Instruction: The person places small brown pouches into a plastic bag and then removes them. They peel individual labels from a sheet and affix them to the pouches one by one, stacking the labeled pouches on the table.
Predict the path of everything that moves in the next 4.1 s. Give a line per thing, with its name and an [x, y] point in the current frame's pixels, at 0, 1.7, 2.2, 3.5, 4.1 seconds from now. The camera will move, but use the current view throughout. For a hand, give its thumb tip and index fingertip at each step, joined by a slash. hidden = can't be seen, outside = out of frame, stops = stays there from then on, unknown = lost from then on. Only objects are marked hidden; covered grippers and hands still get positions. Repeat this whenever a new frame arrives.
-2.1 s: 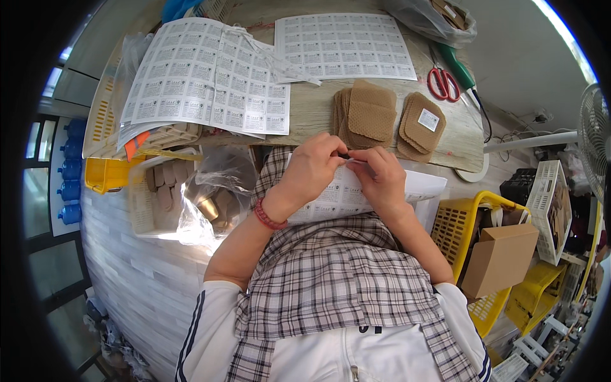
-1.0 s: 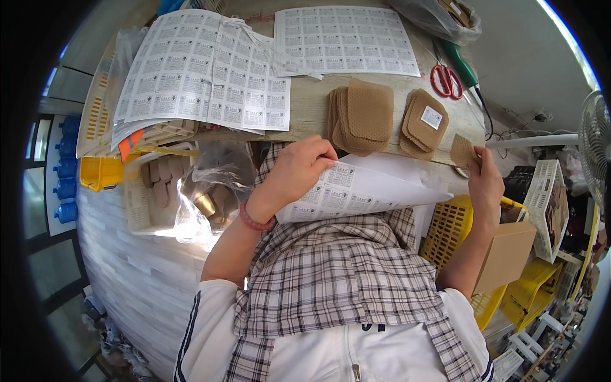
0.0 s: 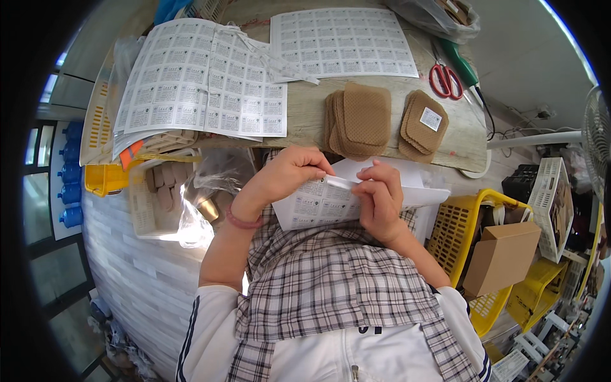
white label sheet: [348, 199] [368, 183] [368, 183] [348, 191] [314, 198]
small white label: [341, 183] [371, 112] [369, 117] [434, 125] [434, 125]
left hand: [323, 174]/[329, 174] [349, 141]/[348, 143] [349, 144]/[351, 141] [311, 163]/[321, 163] [312, 167]/[318, 170]
right hand: [355, 187]/[359, 187] [381, 107]/[382, 107] [378, 109]/[383, 103] [355, 163]/[357, 147] [317, 177]/[316, 173]

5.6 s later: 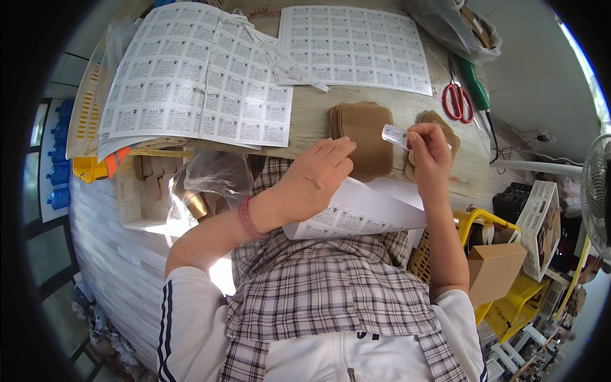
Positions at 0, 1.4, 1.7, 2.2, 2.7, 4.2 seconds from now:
white label sheet: [361, 210] [361, 210] [361, 210] [361, 210] [361, 210] [304, 219]
brown pouch: [367, 139] [367, 139] [367, 139] [367, 139] [366, 137] [431, 152]
small white label: [395, 136] [371, 135] [368, 135] [367, 133] [369, 130] [432, 151]
left hand: [339, 173]/[343, 167] [341, 171]/[346, 168] [342, 173]/[347, 169] [339, 170]/[344, 166] [338, 169]/[335, 170] [213, 206]/[211, 185]
right hand: [410, 133]/[410, 134] [383, 128]/[386, 127] [381, 129]/[385, 124] [381, 118]/[384, 106] [384, 123]/[386, 122] [382, 219]/[386, 196]

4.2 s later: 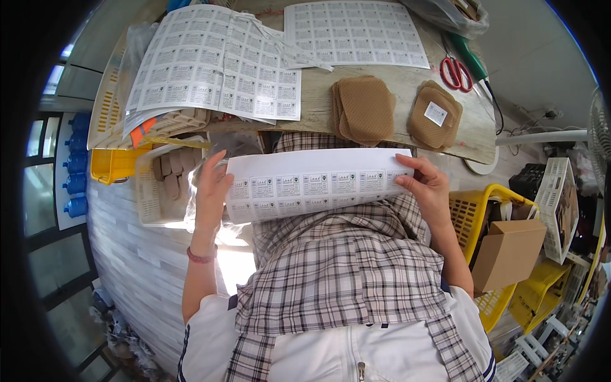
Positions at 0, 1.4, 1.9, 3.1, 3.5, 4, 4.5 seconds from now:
white label sheet: [320, 183] [320, 163] [307, 170] [316, 179] [316, 183] [278, 180] [285, 178]
small white label: hidden hidden hidden hidden [354, 190] [371, 176] [370, 167]
left hand: [233, 177]/[230, 158] [346, 185]/[341, 185] [342, 196]/[339, 190] [219, 184]/[224, 174] [308, 186]/[304, 187] [340, 168]/[338, 166] [346, 160]/[344, 158]
right hand: [395, 181]/[396, 158] [399, 185]/[401, 181] [357, 190]/[361, 183] [361, 193]/[369, 192] [368, 185]/[374, 181] [380, 170]/[380, 163] [387, 161]/[386, 158]

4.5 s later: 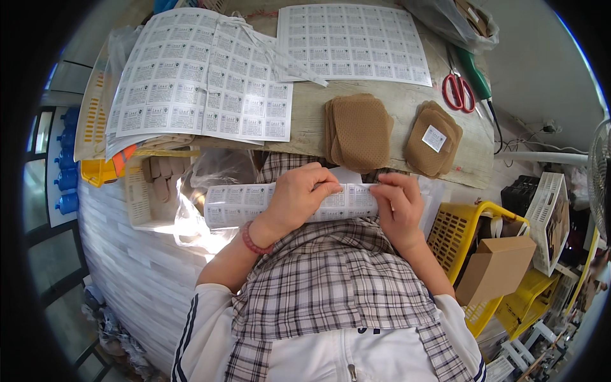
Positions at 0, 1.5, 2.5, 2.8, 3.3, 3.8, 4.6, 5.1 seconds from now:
white label sheet: [272, 202] [278, 186] [278, 186] [278, 186] [273, 192] [272, 191] [283, 179] [283, 179]
brown pouch: [364, 133] [364, 133] [367, 136] [433, 131] [445, 136] stops
small white label: [360, 197] [366, 129] [370, 130] [438, 123] [447, 131] stops
small white label: hidden hidden hidden hidden [348, 180] [353, 177] [368, 126] [365, 124]
left hand: [335, 188]/[333, 186] [349, 171]/[347, 168] [348, 174]/[341, 171] [345, 171]/[338, 167] [338, 175]/[335, 170] [334, 171]/[332, 169] [345, 168]/[344, 163] [341, 168]/[343, 164]
right hand: [377, 190]/[376, 188] [376, 120]/[378, 119] [393, 123]/[397, 120] [466, 127]/[468, 125] [361, 178]/[362, 172] [363, 183]/[365, 182] [381, 119]/[381, 119] [379, 120]/[380, 119]

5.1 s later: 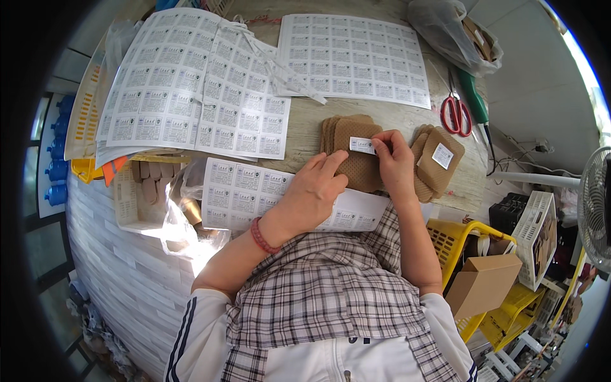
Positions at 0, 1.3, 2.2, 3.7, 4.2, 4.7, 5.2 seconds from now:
white label sheet: [277, 194] [277, 194] [316, 209] [265, 204] [264, 207] [318, 227] [305, 230]
brown pouch: [360, 155] [410, 156] [440, 154] stops
small white label: [362, 145] [413, 148] [442, 150] stops
small white label: hidden hidden [336, 202] [339, 212] [335, 214] [338, 217] [335, 219]
left hand: [335, 189]/[337, 186] [334, 188]/[330, 185] [320, 195]/[319, 192] [332, 210]/[330, 208] [333, 212]/[329, 209] [329, 210]/[324, 210] [319, 209]/[315, 211]
right hand: [375, 141]/[376, 140] [442, 148]/[446, 146] [351, 201]/[353, 196] [346, 210]/[352, 209] [336, 214]/[343, 211] [348, 221]/[351, 210] [347, 228]/[349, 227]

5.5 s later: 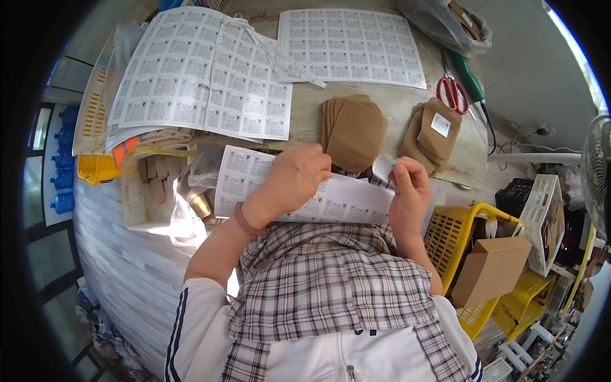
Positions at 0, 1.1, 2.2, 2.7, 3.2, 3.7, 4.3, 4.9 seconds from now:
white label sheet: [320, 197] [291, 165] [299, 182] [331, 199] [329, 201] [330, 192] [341, 187] [341, 187]
brown pouch: [357, 135] [357, 135] [414, 134] [434, 132] stops
small white label: [384, 168] [363, 134] [416, 128] [437, 130] stops
small white label: hidden hidden hidden [347, 182] [339, 186] [382, 183] [361, 126] [361, 123]
left hand: [325, 178]/[321, 175] [340, 169]/[337, 166] [338, 172]/[332, 169] [336, 175]/[335, 171] [327, 176]/[323, 175] [324, 168]/[321, 166] [336, 161]/[339, 155] [338, 160]/[338, 157]
right hand: [393, 168]/[392, 167] [373, 133]/[373, 134] [444, 126]/[447, 124] [359, 182]/[363, 164] [356, 187]/[356, 181] [386, 168]/[387, 167] [373, 119]/[373, 121] [371, 121]/[371, 121]

